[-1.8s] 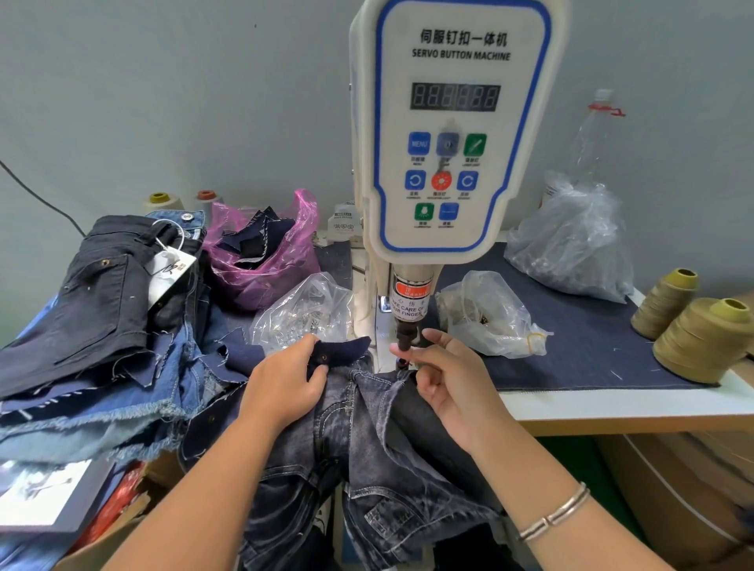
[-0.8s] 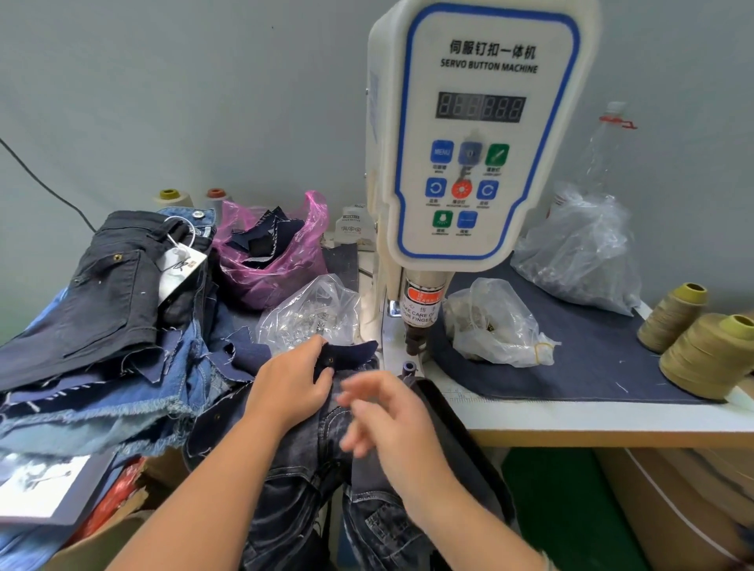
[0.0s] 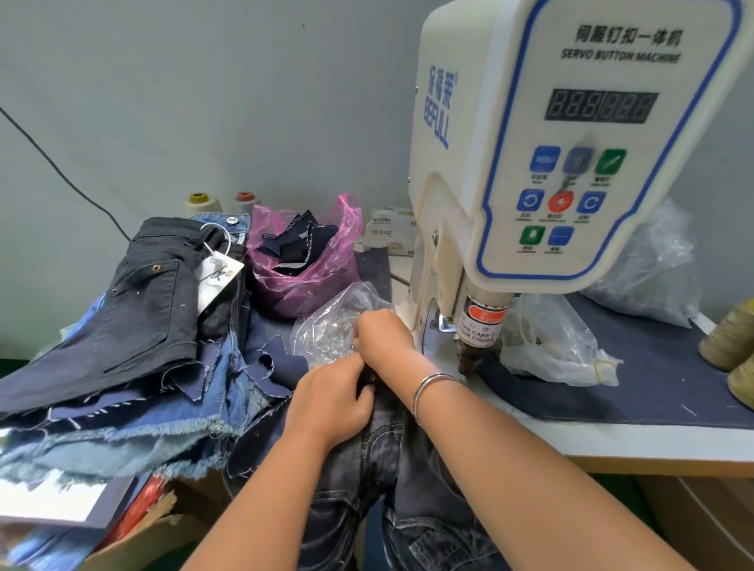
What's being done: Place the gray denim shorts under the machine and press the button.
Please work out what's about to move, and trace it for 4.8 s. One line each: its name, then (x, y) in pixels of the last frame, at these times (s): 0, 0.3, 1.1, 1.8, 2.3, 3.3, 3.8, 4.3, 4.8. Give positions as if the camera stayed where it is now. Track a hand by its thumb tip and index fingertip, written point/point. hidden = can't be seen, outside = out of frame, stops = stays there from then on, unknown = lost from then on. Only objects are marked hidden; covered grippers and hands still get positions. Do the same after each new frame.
gray denim shorts: (377, 471) (378, 470) (395, 477) (395, 474) (385, 485) (383, 494) (384, 484) (422, 501) (535, 565)
navy fabric strip: (279, 365) (279, 365) (279, 365) (279, 365) (279, 365) (381, 413) (412, 472) (539, 541) (506, 508)
left hand: (369, 383)/(367, 368) (369, 383)/(364, 369) (370, 380)/(359, 371) (370, 380)/(357, 372) (374, 389)/(359, 385) (359, 392)/(365, 379) (368, 380)/(357, 376) (368, 391)/(375, 347) (487, 447)/(492, 415)
right hand: (368, 332)/(361, 330) (365, 327)/(360, 328) (461, 379)/(465, 383) (459, 385)/(457, 380) (390, 408)/(373, 400) (418, 415)/(450, 435) (440, 570)/(444, 563) (527, 466)/(514, 466) (528, 427)/(538, 437)

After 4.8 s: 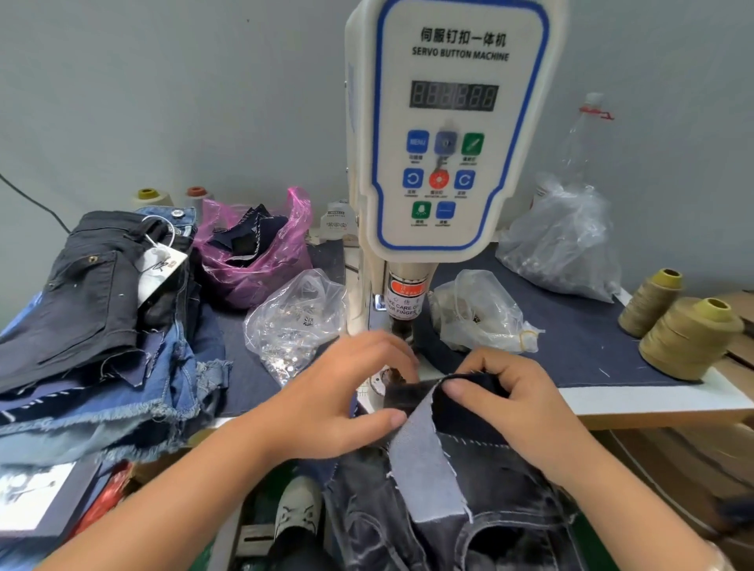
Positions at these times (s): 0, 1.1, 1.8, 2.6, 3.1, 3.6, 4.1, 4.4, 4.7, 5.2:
gray denim shorts: (442, 500) (472, 500) (434, 474) (414, 462) (403, 462) (386, 469) (416, 449) (405, 447) stops
navy fabric strip: (426, 459) (475, 407) (438, 391) (413, 375) (408, 390) (424, 396) (425, 363) (426, 362) (427, 362) (423, 368)
left hand: (406, 406)/(414, 379) (420, 405)/(444, 397) (360, 385)/(340, 379) (353, 383)/(356, 372) (341, 389)/(316, 390) (381, 384)/(369, 386) (385, 358)/(366, 373) (385, 355)/(386, 368) (387, 362)/(386, 374) (387, 360)/(397, 369)
right hand: (439, 385)/(448, 392) (474, 377)/(455, 393) (501, 410)/(485, 377) (478, 371)/(445, 352) (489, 392)/(503, 385) (441, 379)/(464, 399) (450, 348)/(443, 355) (451, 346)/(445, 351) (455, 349)/(447, 354) (447, 357)/(444, 364)

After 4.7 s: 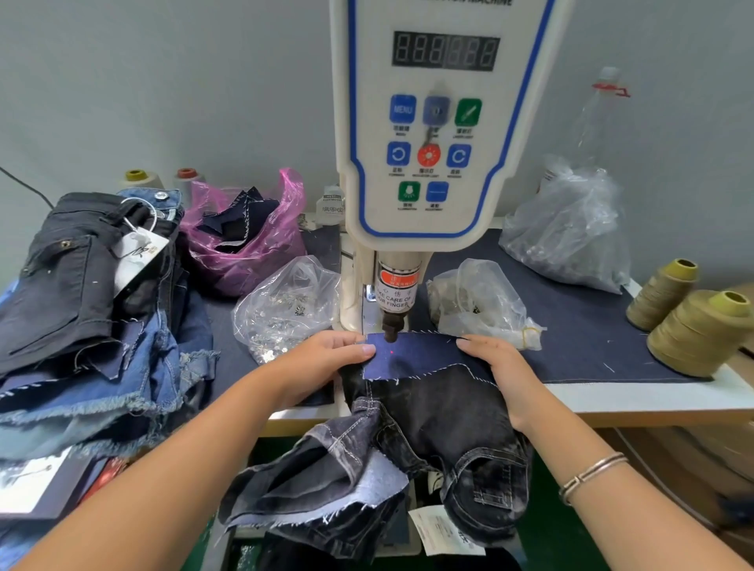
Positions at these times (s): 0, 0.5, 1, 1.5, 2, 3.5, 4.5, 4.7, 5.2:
gray denim shorts: (395, 441) (394, 442) (400, 441) (398, 439) (401, 439) (399, 439) (402, 445) (415, 467) (395, 503)
navy fabric strip: (422, 356) (417, 362) (425, 357) (426, 354) (426, 355) (424, 354) (425, 367) (414, 398) (413, 413)
left hand: (379, 355)/(378, 368) (379, 354)/(390, 362) (380, 362)/(389, 355) (375, 355)/(380, 359) (381, 356)/(371, 353) (374, 353)/(369, 351) (370, 355)/(374, 359) (348, 378)/(351, 382) (387, 397)/(360, 402)
right hand: (451, 343)/(443, 348) (442, 351)/(439, 358) (451, 341)/(446, 348) (453, 332)/(441, 342) (457, 335)/(449, 350) (456, 336)/(446, 348) (450, 340)/(444, 354) (429, 362)/(441, 386) (405, 372)/(407, 393)

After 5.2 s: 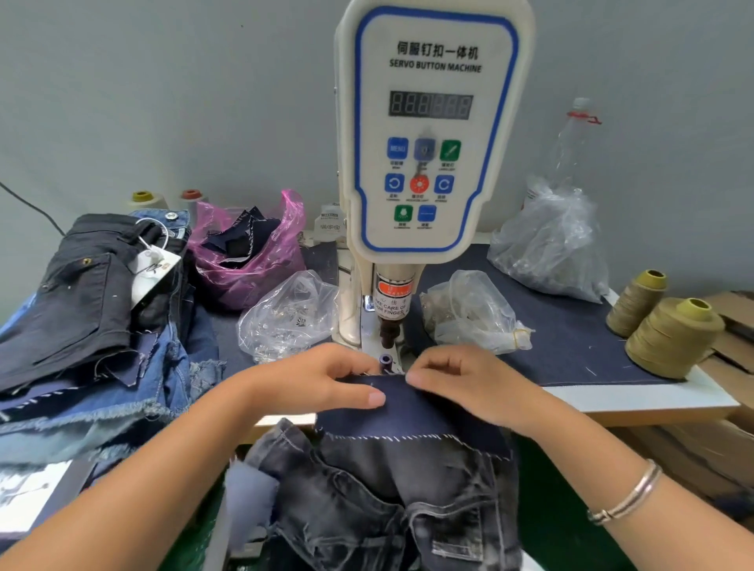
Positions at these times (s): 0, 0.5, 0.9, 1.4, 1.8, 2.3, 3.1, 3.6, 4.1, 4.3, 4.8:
gray denim shorts: (395, 494) (312, 468) (327, 457) (289, 465) (284, 469) (284, 468) (282, 466) (285, 469) (280, 476) (280, 472) (276, 469)
navy fabric strip: (410, 412) (336, 391) (349, 404) (305, 417) (306, 419) (307, 415) (305, 415) (306, 413) (303, 418) (308, 413) (308, 414)
clear plastic bag of silver buttons: (289, 316) (289, 316) (289, 316) (289, 316) (289, 316) (289, 316) (289, 316) (289, 316) (289, 316) (277, 318) (280, 290)
left hand: (386, 397)/(362, 403) (297, 366)/(287, 372) (286, 369)/(285, 365) (266, 376)/(262, 363) (264, 382)/(255, 378) (267, 381)/(253, 385) (266, 380)/(254, 380) (268, 379)/(254, 380) (268, 379)/(251, 384) stops
right hand: (402, 375)/(404, 394) (463, 307)/(464, 306) (464, 307)/(467, 305) (463, 313)/(463, 310) (461, 313)/(462, 318) (395, 351)/(408, 365) (388, 347)/(385, 355) (389, 345)/(383, 351) (296, 367)/(276, 363) (303, 346)/(287, 309) (319, 271)/(307, 258)

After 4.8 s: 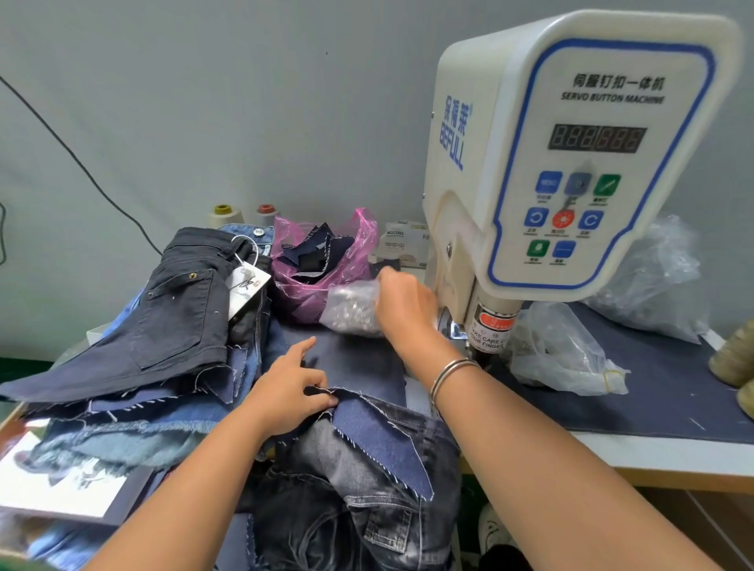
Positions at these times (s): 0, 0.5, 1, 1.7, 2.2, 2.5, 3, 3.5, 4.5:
gray denim shorts: (348, 494) (349, 496) (349, 492) (353, 468) (357, 475) (356, 473) (355, 480) (352, 477) (354, 484)
navy fabric strip: (379, 439) (381, 444) (382, 441) (385, 422) stops
clear plastic bag of silver buttons: (356, 308) (361, 334) (352, 346) (368, 306) (361, 314) (366, 314) stops
left hand: (338, 399)/(322, 404) (341, 399)/(341, 391) (346, 394)/(338, 389) (356, 378)/(347, 375) (352, 381)/(342, 375) (351, 380)/(343, 376) (352, 380)/(342, 377) (351, 380)/(340, 381) (342, 401)/(334, 392)
right hand: (395, 292)/(383, 278) (329, 372)/(319, 318) (374, 345)/(369, 324) (373, 320)/(373, 296) (385, 307)/(374, 284) (381, 344)/(380, 328) (358, 331)/(356, 335) (350, 321)/(349, 325) (470, 386)/(475, 386)

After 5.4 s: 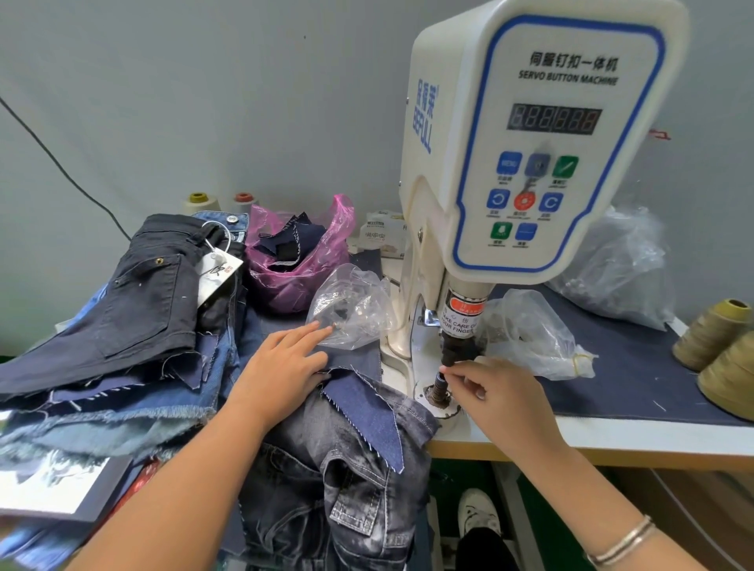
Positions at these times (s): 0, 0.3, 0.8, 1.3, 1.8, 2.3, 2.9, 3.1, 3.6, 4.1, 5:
gray denim shorts: (330, 471) (331, 471) (300, 495) (311, 513) (425, 503) (419, 481) (417, 474) (417, 475) (421, 474) stops
navy fabric strip: (365, 414) (366, 417) (333, 418) (359, 415) (401, 408) (384, 400) (405, 378) (408, 381) (416, 384) stops
left hand: (320, 391)/(312, 379) (325, 376)/(314, 372) (316, 398)/(298, 400) (335, 390)/(339, 385) (334, 420)/(332, 396) (413, 357)/(409, 386) (430, 364)/(423, 371) (428, 369)/(428, 372) (428, 374)/(425, 381) (432, 367)/(423, 382) (429, 368)/(421, 380)
right hand: (445, 387)/(443, 376) (466, 384)/(454, 365) (369, 445)/(385, 459) (406, 444)/(427, 447) (486, 391)/(454, 389) (457, 364)/(429, 369) (452, 350)/(442, 367) (453, 360)/(449, 378) (452, 373)/(446, 376) (453, 372)/(445, 367) (452, 372)/(448, 366)

